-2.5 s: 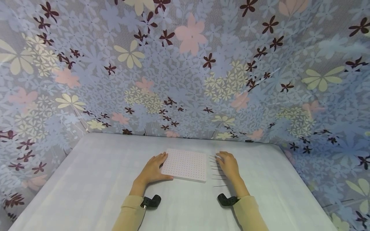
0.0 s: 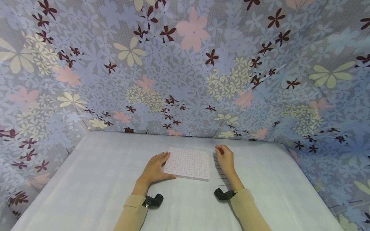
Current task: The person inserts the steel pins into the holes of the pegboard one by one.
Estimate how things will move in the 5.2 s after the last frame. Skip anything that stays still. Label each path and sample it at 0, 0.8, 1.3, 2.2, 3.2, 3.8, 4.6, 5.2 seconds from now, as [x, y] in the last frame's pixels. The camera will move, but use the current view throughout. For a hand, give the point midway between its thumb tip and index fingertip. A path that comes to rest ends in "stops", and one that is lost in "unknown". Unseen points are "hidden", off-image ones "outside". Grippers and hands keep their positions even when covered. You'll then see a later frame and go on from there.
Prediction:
thin steel pin: [216, 149] [202, 154] stops
right hand: [220, 148] [206, 152] [205, 153] [204, 155] [216, 151] [221, 153] stops

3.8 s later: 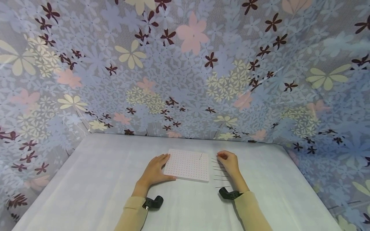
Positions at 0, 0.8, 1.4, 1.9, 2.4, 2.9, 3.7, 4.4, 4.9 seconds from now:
thin steel pin: [216, 159] [217, 159] [217, 158] [217, 155] [214, 152] [205, 154] [203, 157] stops
right hand: [221, 155] [220, 158] [221, 156] [221, 153] [219, 151] [210, 152] [207, 155] [207, 156] [215, 157]

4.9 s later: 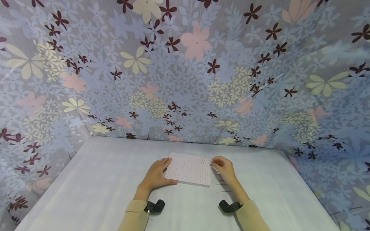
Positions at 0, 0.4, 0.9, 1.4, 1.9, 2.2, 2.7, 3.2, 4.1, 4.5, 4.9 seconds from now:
thin steel pin: [218, 167] [218, 167] [218, 167] [219, 167] [220, 163] [221, 162] [222, 161] [211, 162] [206, 160] stops
right hand: [216, 161] [220, 164] [223, 165] [223, 165] [224, 162] [226, 162] [226, 159] [216, 159] [211, 159] stops

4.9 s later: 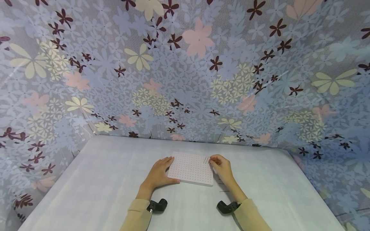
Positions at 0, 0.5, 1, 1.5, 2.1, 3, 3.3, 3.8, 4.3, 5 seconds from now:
thin steel pin: [222, 170] [222, 170] [222, 170] [222, 170] [222, 170] [222, 168] [221, 167] [222, 163] [222, 159] [214, 158]
right hand: [214, 159] [219, 159] [223, 164] [225, 168] [226, 169] [225, 167] [225, 165] [228, 161] [226, 157] [218, 155]

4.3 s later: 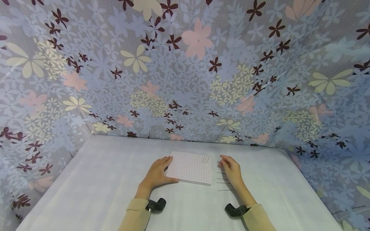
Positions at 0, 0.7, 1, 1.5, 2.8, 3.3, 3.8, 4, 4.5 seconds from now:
thin steel pin: [221, 159] [213, 158] [211, 158] stops
right hand: [225, 158] [217, 155] [215, 156] [215, 157] [215, 158] [219, 160] [223, 166] [224, 169] [224, 171]

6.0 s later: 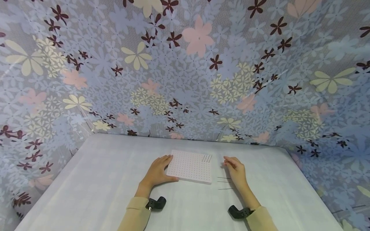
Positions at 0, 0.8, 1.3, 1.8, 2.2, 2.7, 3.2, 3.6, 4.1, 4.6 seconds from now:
thin steel pin: [224, 161] [214, 159] [212, 158] [211, 158] stops
right hand: [228, 159] [219, 157] [217, 157] stops

